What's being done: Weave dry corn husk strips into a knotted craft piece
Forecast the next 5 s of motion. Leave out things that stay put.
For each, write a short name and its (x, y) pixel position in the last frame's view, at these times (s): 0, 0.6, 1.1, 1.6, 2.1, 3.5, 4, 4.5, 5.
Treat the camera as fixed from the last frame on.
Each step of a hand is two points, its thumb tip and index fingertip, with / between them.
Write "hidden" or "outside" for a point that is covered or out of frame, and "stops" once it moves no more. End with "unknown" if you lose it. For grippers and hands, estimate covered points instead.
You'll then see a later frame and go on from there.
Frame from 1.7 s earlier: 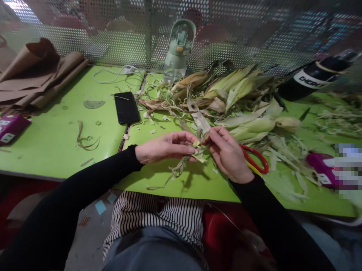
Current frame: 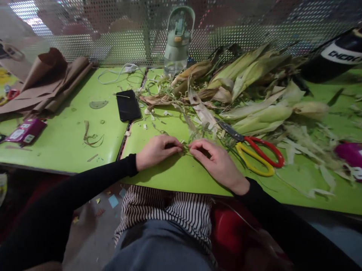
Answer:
knotted corn husk craft piece: (186, 148) (183, 146) (185, 146) (183, 147) (183, 146) (185, 144) (183, 156) (198, 150) (195, 149)
left hand: (182, 149)/(182, 150) (180, 149)/(183, 140) (180, 145)/(180, 145) (178, 146)/(178, 145) (177, 146)/(179, 144) (181, 141)/(176, 145) (180, 148)/(174, 153) (193, 158)/(192, 156) (195, 146)/(191, 151)
right hand: (190, 149)/(190, 152) (184, 143)/(185, 147) (185, 143)/(186, 146) (184, 145)/(184, 149) (183, 145)/(183, 149) (192, 143)/(199, 155) (189, 155)/(195, 167) (203, 159)/(211, 166) (199, 148)/(198, 145)

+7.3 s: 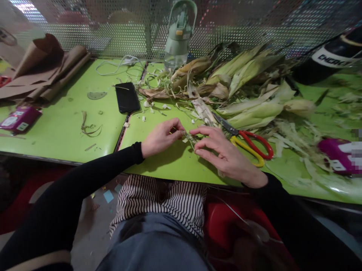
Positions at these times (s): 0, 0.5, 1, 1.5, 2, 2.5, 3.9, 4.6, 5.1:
knotted corn husk craft piece: (189, 139) (184, 133) (186, 120) (188, 113) (189, 107) (166, 98) (173, 90) (179, 97) (180, 98)
red and yellow scissors: (242, 139) (242, 139) (242, 139) (242, 139) (242, 139) (242, 139) (211, 115) (209, 121) (210, 122)
broad pale corn husk strip: hidden (193, 186) (193, 181) (194, 179) (195, 178) (194, 175) (198, 145) stops
left hand: (184, 130)/(181, 132) (185, 115)/(183, 120) (190, 122)/(185, 123) (190, 120)/(186, 118) (188, 108)/(186, 106) (166, 92)/(170, 93) (173, 90)/(170, 93) (182, 100)/(178, 102) (181, 101)/(179, 103)
right hand: (198, 149)/(197, 153) (185, 134)/(189, 129) (189, 114)/(191, 115) (192, 107)/(188, 101) (192, 109)/(188, 101) (242, 104)/(243, 106) (198, 123)/(203, 123) (198, 127)/(203, 127) (197, 127)/(203, 131)

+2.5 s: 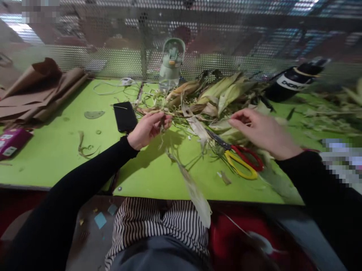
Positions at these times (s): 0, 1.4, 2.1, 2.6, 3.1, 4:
knotted corn husk craft piece: (164, 120) (170, 114) (176, 120) (177, 121) (174, 117) (179, 124)
red and yellow scissors: (235, 153) (204, 135) (203, 139) (204, 141) (205, 140) (207, 142)
broad pale corn husk strip: (196, 196) (197, 166) stops
left hand: (164, 114)/(168, 116) (170, 113)/(168, 116) (179, 123)/(175, 124) (178, 124)/(176, 125) (173, 117)/(170, 119) (180, 127)/(177, 128)
right hand: (229, 125)/(230, 126) (194, 143)/(198, 141) (194, 146)/(199, 145) (194, 147)/(199, 149) (198, 152)/(198, 153) (198, 149)/(207, 155)

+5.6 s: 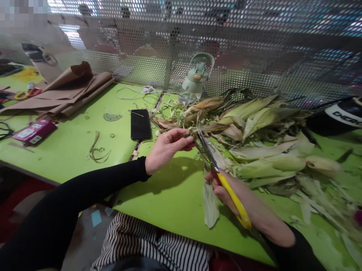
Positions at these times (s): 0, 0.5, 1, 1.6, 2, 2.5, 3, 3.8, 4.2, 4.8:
knotted corn husk craft piece: (193, 135) (193, 138) (193, 140) (190, 143) (185, 154) (182, 157) (185, 146) (201, 151) (202, 153) (201, 163)
red and yellow scissors: (219, 175) (219, 175) (224, 174) (230, 172) (229, 183) (227, 187) hidden hidden (249, 176) (249, 176)
left hand: (197, 138)/(189, 135) (195, 141)/(191, 138) (195, 144)/(192, 140) (192, 141)/(188, 142) (190, 152)/(186, 154) (185, 156)/(181, 158) (185, 145)/(186, 142) (199, 150)/(199, 140) (200, 152)/(196, 147) (199, 162)/(195, 161)
right hand: (205, 184)/(207, 178) (209, 183)/(210, 189) unknown

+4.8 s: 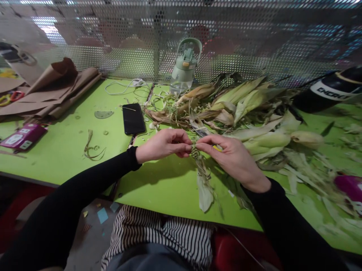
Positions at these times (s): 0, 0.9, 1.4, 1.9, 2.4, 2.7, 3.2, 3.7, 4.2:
knotted corn husk craft piece: (195, 149) (194, 138) (197, 138) (194, 136) (196, 136) (196, 137) (192, 138) (197, 138) (195, 147)
left hand: (192, 147)/(188, 147) (184, 133)/(188, 135) (195, 142)/(194, 140) (193, 137)/(191, 135) (202, 142)/(196, 134) (203, 146)/(195, 135) (197, 136)/(193, 135) (199, 143)/(189, 138) (200, 153)/(194, 145)
right hand: (195, 143)/(194, 147) (209, 131)/(202, 131) (203, 134)/(205, 132) (193, 141)/(190, 140) (194, 145)/(188, 145) (195, 146)/(190, 149) (194, 144)/(195, 143) (204, 139)/(204, 138) (197, 147)/(196, 152)

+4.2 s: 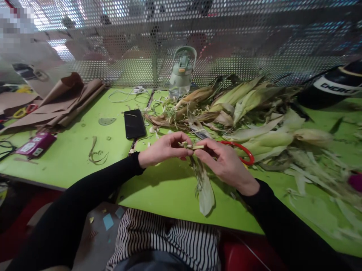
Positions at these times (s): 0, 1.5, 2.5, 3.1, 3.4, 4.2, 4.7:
knotted corn husk craft piece: (192, 148) (190, 144) (179, 130) (180, 122) (184, 125) (176, 130) (174, 129)
red and yellow scissors: (236, 151) (236, 151) (219, 150) (219, 159) (219, 157) (231, 163) (211, 176)
left hand: (197, 154)/(191, 146) (185, 140)/(186, 144) (182, 127)/(174, 124) (181, 125)/(175, 121) (184, 130)/(178, 125) (181, 127)/(173, 122) (185, 130)/(175, 123)
right hand: (194, 149)/(194, 153) (190, 146)/(192, 141) (230, 157)/(234, 155) (214, 159)/(210, 168) (215, 157)/(211, 169) (226, 159)/(216, 167) (210, 182)/(201, 186)

